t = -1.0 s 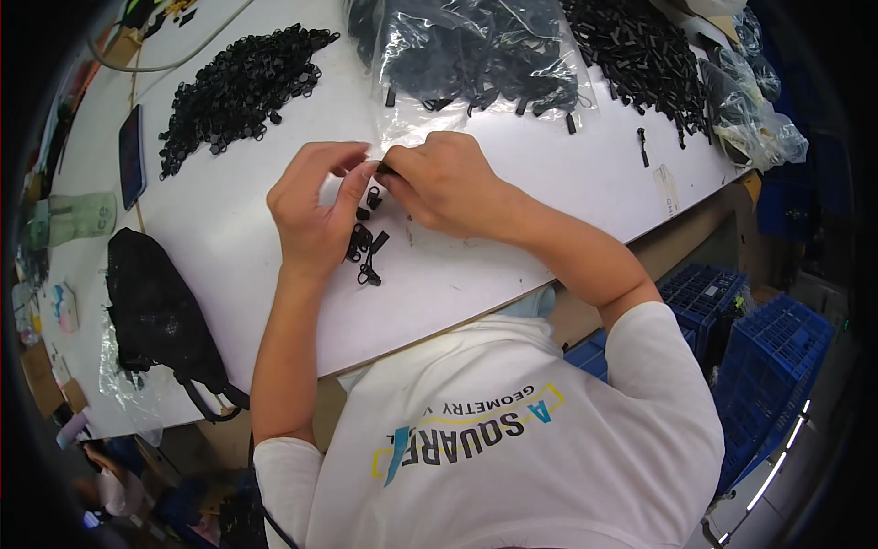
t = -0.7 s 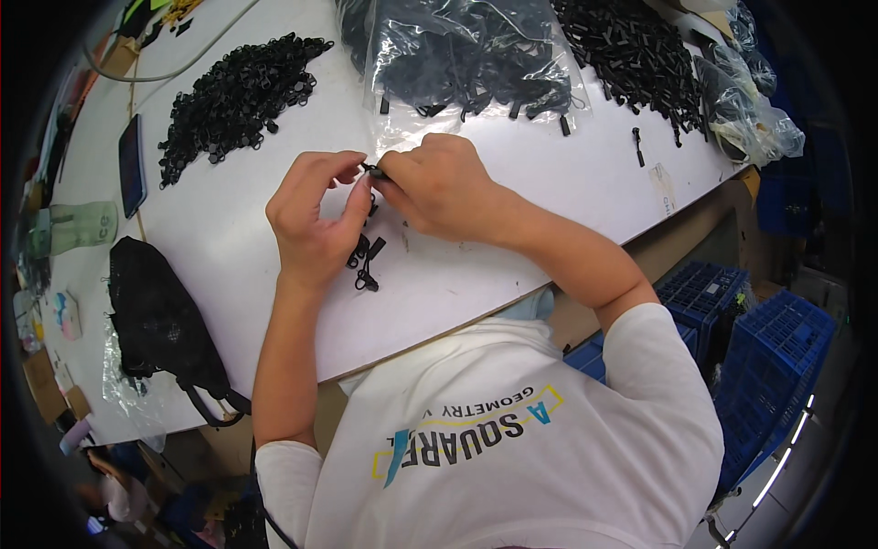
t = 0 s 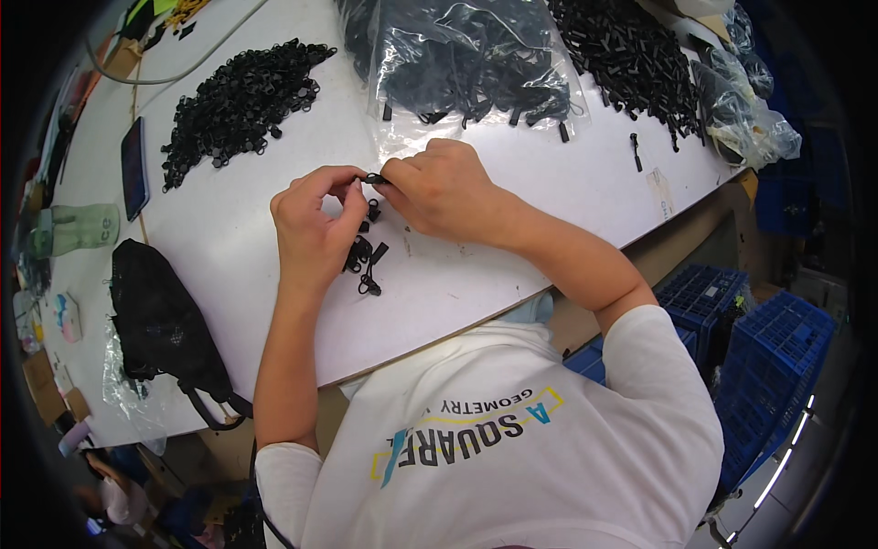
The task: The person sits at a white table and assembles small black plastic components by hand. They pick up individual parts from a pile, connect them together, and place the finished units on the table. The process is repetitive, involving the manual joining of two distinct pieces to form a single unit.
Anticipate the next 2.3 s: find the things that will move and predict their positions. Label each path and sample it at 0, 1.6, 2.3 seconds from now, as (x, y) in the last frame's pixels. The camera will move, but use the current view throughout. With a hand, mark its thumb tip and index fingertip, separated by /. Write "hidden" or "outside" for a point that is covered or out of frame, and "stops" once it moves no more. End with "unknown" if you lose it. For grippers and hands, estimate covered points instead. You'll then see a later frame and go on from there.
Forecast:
small black plastic clip assembly: (373, 178) (376, 220) (398, 195)
left hand: (351, 183)/(355, 170) (368, 210)/(355, 221) (344, 220)/(326, 234)
right hand: (387, 191)/(403, 188) (389, 222)/(407, 216) (401, 224)/(401, 200)

